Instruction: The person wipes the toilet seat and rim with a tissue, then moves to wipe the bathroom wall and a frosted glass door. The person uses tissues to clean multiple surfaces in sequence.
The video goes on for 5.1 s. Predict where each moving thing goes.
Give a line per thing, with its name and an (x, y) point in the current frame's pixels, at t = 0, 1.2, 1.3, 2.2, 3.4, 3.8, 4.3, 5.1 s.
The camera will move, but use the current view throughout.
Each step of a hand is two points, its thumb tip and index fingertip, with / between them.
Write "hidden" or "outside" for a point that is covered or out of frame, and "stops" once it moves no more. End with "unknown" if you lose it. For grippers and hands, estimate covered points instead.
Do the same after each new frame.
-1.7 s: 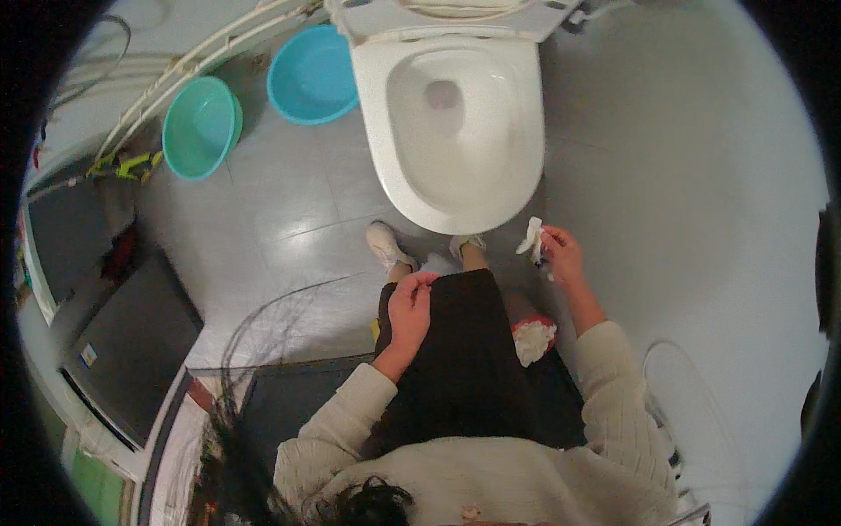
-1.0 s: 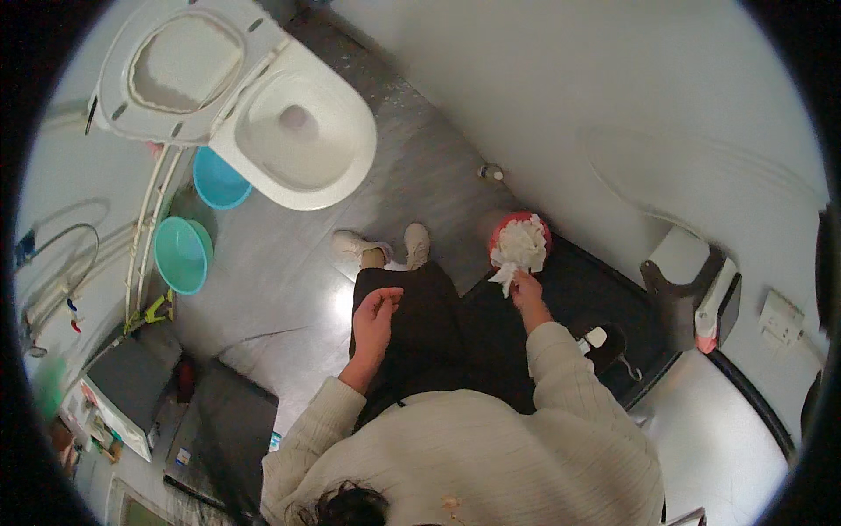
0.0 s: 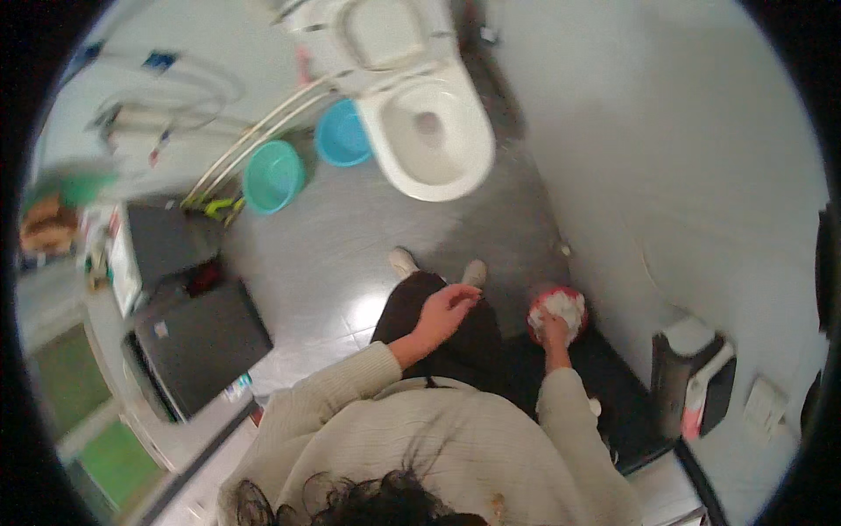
large white tissue: hidden (131, 280) (131, 280) (131, 280) (131, 285) (130, 271) (182, 268) (254, 253)
left hand: (470, 301)/(476, 292) (231, 308)/(240, 291) (241, 319)/(246, 306) (186, 333)/(186, 324) (132, 291)/(123, 282) (133, 276)/(135, 269) (177, 274)/(191, 259) (252, 236)/(279, 243)
right hand: (540, 310)/(540, 316) (339, 197)/(349, 185) (340, 191)/(353, 184) (162, 263)/(147, 251) (132, 278)/(139, 286) (127, 286)/(134, 277) (190, 266)/(193, 256) (275, 257)/(291, 234)

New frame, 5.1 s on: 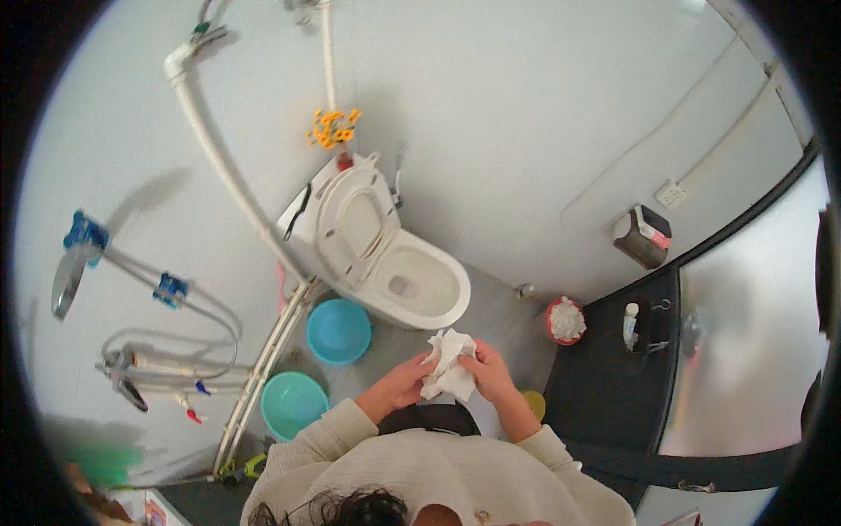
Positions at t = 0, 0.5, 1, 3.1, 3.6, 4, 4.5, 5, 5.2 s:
large white tissue: (449, 364) (552, 285) (583, 223) (512, 243) (534, 51) (594, 85) (622, 36) outside (665, 23)
small torn piece of white tissue: hidden hidden hidden (573, 236) (641, 71) (635, 82) stops
left hand: (435, 360)/(449, 356) (544, 276)/(545, 278) (562, 236)/(564, 222) (505, 256)/(501, 254) (531, 84)/(527, 69) (603, 129)/(609, 108) (612, 64)/(622, 48) outside (663, 46)/(678, 39)
right hand: (461, 357)/(454, 342) (553, 283)/(550, 267) (589, 203)/(582, 203) (578, 245)/(576, 239) (649, 92)/(644, 79) (636, 106)/(635, 82) (632, 106)/(634, 84) (631, 107)/(632, 82) (638, 111)/(638, 86)

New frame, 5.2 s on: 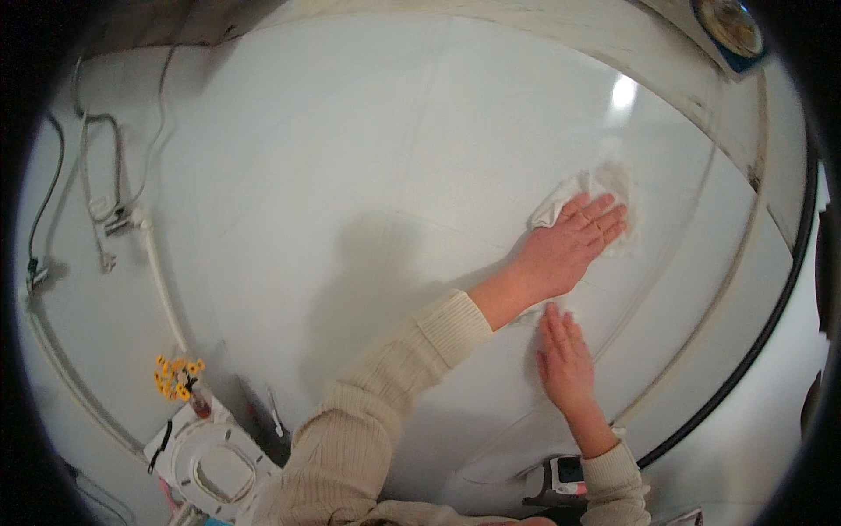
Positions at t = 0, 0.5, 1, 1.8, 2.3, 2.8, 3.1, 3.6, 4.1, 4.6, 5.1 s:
large white tissue: (591, 200) (384, 204) (307, 184) (483, 276) (533, 182) (577, 237) (577, 233) (555, 338) (553, 344) (463, 232) (384, 386)
small torn piece of white tissue: (545, 310) (578, 283) (582, 284) (566, 297) (608, 226) (650, 225) (648, 240) (582, 365) (590, 367) (623, 262) (490, 383)
left hand: (588, 239)/(615, 214) (396, 250)/(396, 220) (316, 215)/(307, 184) (473, 310)/(474, 302) (523, 218)/(527, 209) (570, 260)/(568, 255) (578, 260)/(577, 256) (537, 352)/(546, 345) (541, 375)/(547, 366) (462, 254)/(459, 250) (376, 387)/(373, 384)
right hand: (546, 356)/(546, 319) (569, 325)/(580, 287) (565, 324)/(579, 288) (544, 324)/(543, 310) (612, 257)/(612, 246) (657, 248)/(655, 239) (651, 258)/(653, 252) (590, 379)/(589, 368) (588, 391)/(592, 382) (628, 296)/(627, 288) (490, 399)/(491, 391)

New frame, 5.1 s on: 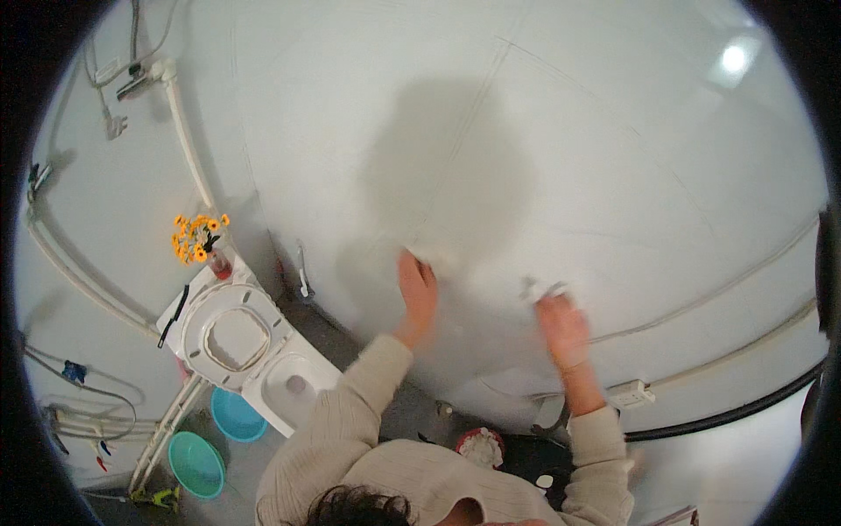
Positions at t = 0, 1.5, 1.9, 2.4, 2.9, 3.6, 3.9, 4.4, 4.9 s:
large white tissue: (431, 260) (522, 249) (654, 234) (649, 358) (668, 349) (616, 336) (638, 348) (678, 383) (693, 403)
small torn piece of white tissue: (549, 289) (575, 265) (744, 274) (761, 319) (764, 319) (674, 395) (720, 355) (692, 381) (724, 370)
left hand: (422, 260)/(419, 256) (512, 266)/(516, 261) (638, 239)/(646, 232) (631, 366)/(649, 364) (656, 352)/(670, 348) (602, 351)/(613, 347) (627, 354)/(635, 352) (668, 385)/(682, 387) (683, 404)/(695, 405)
right hand: (545, 308)/(548, 298) (553, 283)/(554, 274) (732, 292)/(737, 286) (759, 329)/(764, 328) (758, 326)/(760, 323) (662, 394)/(667, 395) (720, 359)/(723, 360) (683, 379)/(687, 376) (722, 375)/(725, 375)

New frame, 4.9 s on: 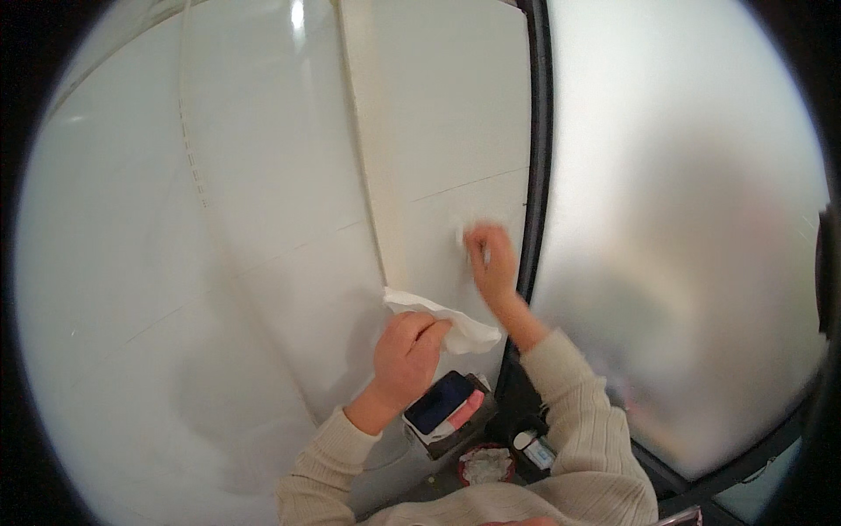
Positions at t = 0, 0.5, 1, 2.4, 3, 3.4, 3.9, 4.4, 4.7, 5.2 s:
large white tissue: (447, 322) (439, 132) (462, 249) (560, 241) (651, 233) (615, 364) (636, 454) (539, 389) (591, 429) (657, 289)
small torn piece of white tissue: (465, 234) (505, 95) (520, 183) (590, 246) (765, 247) (747, 410) (694, 457) (649, 487) (649, 488) (802, 357)
left hand: (442, 336)/(447, 324) (446, 170)/(446, 165) (463, 284)/(462, 278) (576, 272)/(574, 267) (653, 254)/(652, 248) (614, 377)/(617, 368) (623, 469)/(631, 461) (537, 392)/(535, 387) (587, 439)/(588, 435) (651, 318)/(650, 293)
right hand: (470, 238)/(472, 234) (510, 111)/(511, 112) (522, 198)/(517, 193) (593, 273)/(593, 264) (764, 260)/(768, 249) (741, 422)/(745, 414) (687, 470)/(691, 465) (647, 496)/(651, 491) (647, 496)/(652, 490) (792, 376)/(797, 365)

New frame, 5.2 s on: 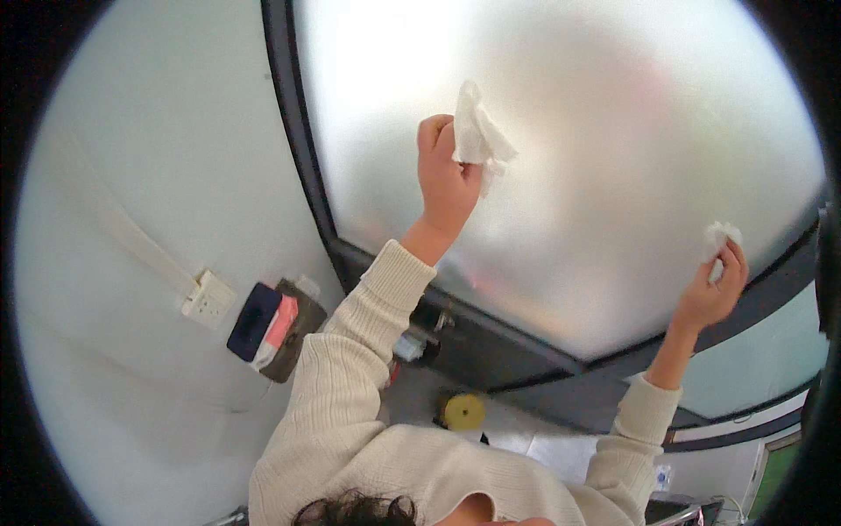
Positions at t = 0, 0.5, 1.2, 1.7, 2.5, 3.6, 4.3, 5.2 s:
large white tissue: (481, 135) (486, 92) (451, 20) (490, 118) (465, 201) (761, 134) (708, 250) (449, 317)
small torn piece of white tissue: (720, 242) (702, 165) (719, 94) (570, 90) (500, 219) (810, 194) (760, 299) (477, 334)
left hand: (479, 172)/(467, 141) (468, 84)/(480, 71) (434, 21)/(439, 7) (490, 107)/(495, 96) (439, 213)/(449, 199) (732, 150)/(742, 148) (683, 267)/(697, 267) (450, 338)/(465, 329)
right hand: (707, 261)/(713, 250) (700, 175)/(701, 164) (711, 107)/(709, 97) (580, 100)/(579, 90) (510, 228)/(506, 213) (793, 210)/(799, 203) (748, 319)/(757, 310) (473, 347)/(475, 342)

